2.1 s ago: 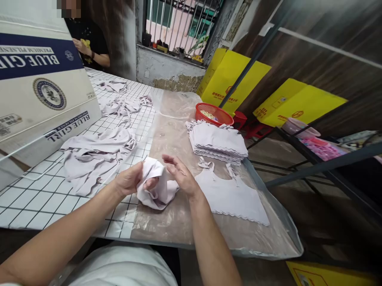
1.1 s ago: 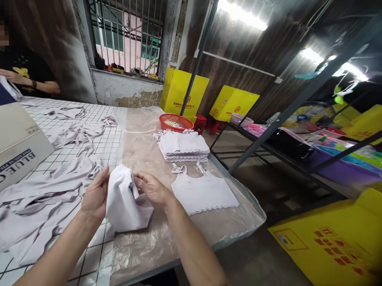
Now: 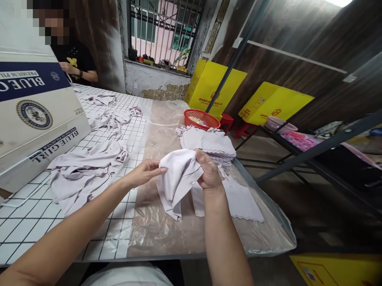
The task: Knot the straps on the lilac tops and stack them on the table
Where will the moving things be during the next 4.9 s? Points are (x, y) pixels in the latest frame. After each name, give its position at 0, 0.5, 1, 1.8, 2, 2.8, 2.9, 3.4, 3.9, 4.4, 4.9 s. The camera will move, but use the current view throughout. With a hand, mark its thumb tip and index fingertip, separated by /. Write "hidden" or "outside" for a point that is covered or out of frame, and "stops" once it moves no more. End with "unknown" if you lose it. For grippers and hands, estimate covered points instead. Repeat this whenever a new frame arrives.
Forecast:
lilac camisole top with scalloped hem: (178, 180) (154, 181) (159, 180) (147, 196) (140, 199) (151, 211) (151, 212) (154, 214) (159, 190) (152, 164) (162, 159)
left hand: (168, 169)/(167, 173) (163, 168)/(160, 167) (130, 166)/(127, 162) (128, 176)/(123, 182) (126, 183)/(123, 176) (107, 210)/(105, 210) (113, 198)/(107, 201) (126, 191)/(116, 188) (119, 175)/(116, 170) (103, 141)/(98, 138) (114, 141)/(107, 142)
right hand: (195, 151)/(195, 161) (166, 160)/(165, 164) (185, 163)/(188, 167) (171, 179)/(170, 184) (158, 195)/(160, 195) (191, 200)/(191, 207) (185, 196)/(186, 199) (183, 190)/(185, 193) (196, 181)/(196, 176) (215, 158)/(210, 160) (210, 151)/(207, 153)

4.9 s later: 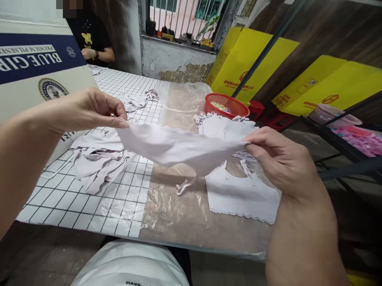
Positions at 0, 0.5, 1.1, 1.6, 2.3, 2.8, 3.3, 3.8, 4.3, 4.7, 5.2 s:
lilac camisole top with scalloped hem: (179, 149) (169, 154) (178, 171) (163, 204) (162, 191) (155, 190) (144, 175) (159, 192) (158, 191) (159, 191) (162, 189)
left hand: (127, 124)/(121, 126) (134, 127)/(129, 126) (130, 164)/(132, 172) (139, 175)/(140, 177) (145, 183)/(150, 171) unknown
right hand: (243, 144)/(237, 147) (226, 142)/(221, 145) (217, 187)/(210, 190) (167, 182)/(162, 185) (169, 160)/(168, 163) (158, 170)/(159, 173) (155, 174)/(156, 177) (150, 183)/(148, 186) stops

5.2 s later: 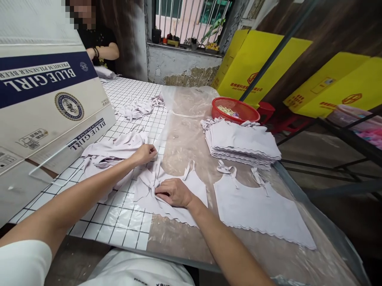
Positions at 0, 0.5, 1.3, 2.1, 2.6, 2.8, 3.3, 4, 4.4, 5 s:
lilac camisole top with scalloped hem: (169, 199) (167, 201) (169, 201) (172, 198) (172, 205) (167, 209) (163, 208) (166, 210) (164, 214) (160, 213)
left hand: (154, 151)/(155, 154) (158, 176)/(154, 176) (158, 157)/(154, 153) (135, 208)/(133, 211) (120, 220)/(119, 225) (123, 221)/(122, 219) (111, 216)/(109, 222) (150, 209)/(154, 207) (193, 219)/(200, 208) (190, 216)/(199, 209)
right hand: (156, 194)/(155, 195) (156, 194)/(150, 191) (156, 194)/(148, 192) (209, 217)/(211, 224) (215, 218)/(218, 227) (212, 227)/(216, 227) (213, 234)/(211, 237) (207, 206)/(202, 206) (191, 164)/(188, 165) (203, 205)/(205, 211)

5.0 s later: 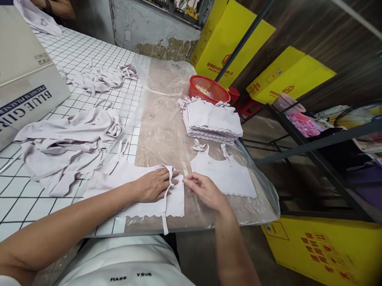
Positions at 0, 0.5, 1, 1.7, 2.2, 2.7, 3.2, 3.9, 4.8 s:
left hand: (169, 191)/(177, 184) (166, 185)/(174, 186) (165, 182)/(182, 175) (165, 181)/(175, 177) (158, 180)/(159, 179) (160, 179)/(160, 180) (162, 174)/(158, 180) (161, 171)/(159, 178) (163, 169)/(161, 176)
right hand: (181, 180)/(183, 185) (167, 178)/(170, 183) (178, 229)/(174, 232) (208, 182)/(196, 183) (162, 171)/(161, 171) (164, 174)/(164, 172) (163, 173)/(165, 174) (161, 175)/(162, 175) (173, 142)/(171, 149)

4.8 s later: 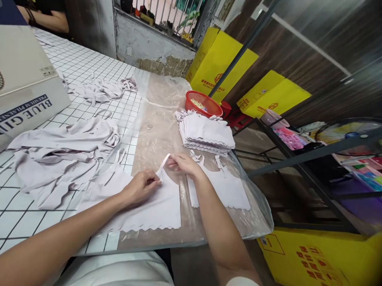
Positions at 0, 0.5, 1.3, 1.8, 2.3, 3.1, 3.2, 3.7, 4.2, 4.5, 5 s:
left hand: (160, 181)/(158, 188) (157, 181)/(156, 188) (154, 193)/(153, 192) (155, 192)/(153, 195) (154, 192)/(154, 195) (154, 191)/(155, 192) (154, 190)/(156, 191) (156, 189)/(154, 193) (159, 187)/(157, 191) (160, 189)/(158, 193) (157, 183)/(158, 178)
right hand: (170, 154)/(167, 161) (155, 180)/(152, 178) (156, 184)/(158, 187) (155, 188)/(157, 190) (156, 189)/(159, 191) (168, 175)/(167, 176) (169, 173)/(169, 176) (157, 183)/(166, 187) (154, 180)/(160, 183) (158, 156)/(160, 161) (165, 166)/(166, 161)

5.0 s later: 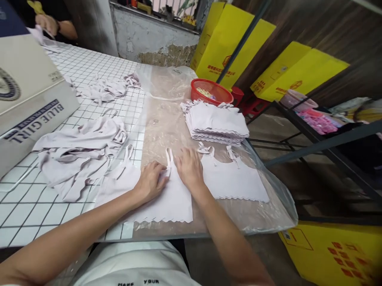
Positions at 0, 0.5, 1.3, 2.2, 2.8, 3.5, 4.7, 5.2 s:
left hand: (167, 176)/(168, 171) (127, 210)/(138, 188) (119, 168)/(116, 171) (115, 171)/(114, 171) (124, 175)/(123, 175) (133, 182)/(132, 184) (133, 183)/(133, 186) (131, 180)/(133, 184)
right hand: (174, 159)/(175, 154) (175, 187)/(175, 168) (137, 170)/(137, 177) (115, 167)/(124, 171) (121, 162)/(128, 163) (132, 174)/(135, 177) (134, 178)/(136, 180) (134, 179)/(135, 179)

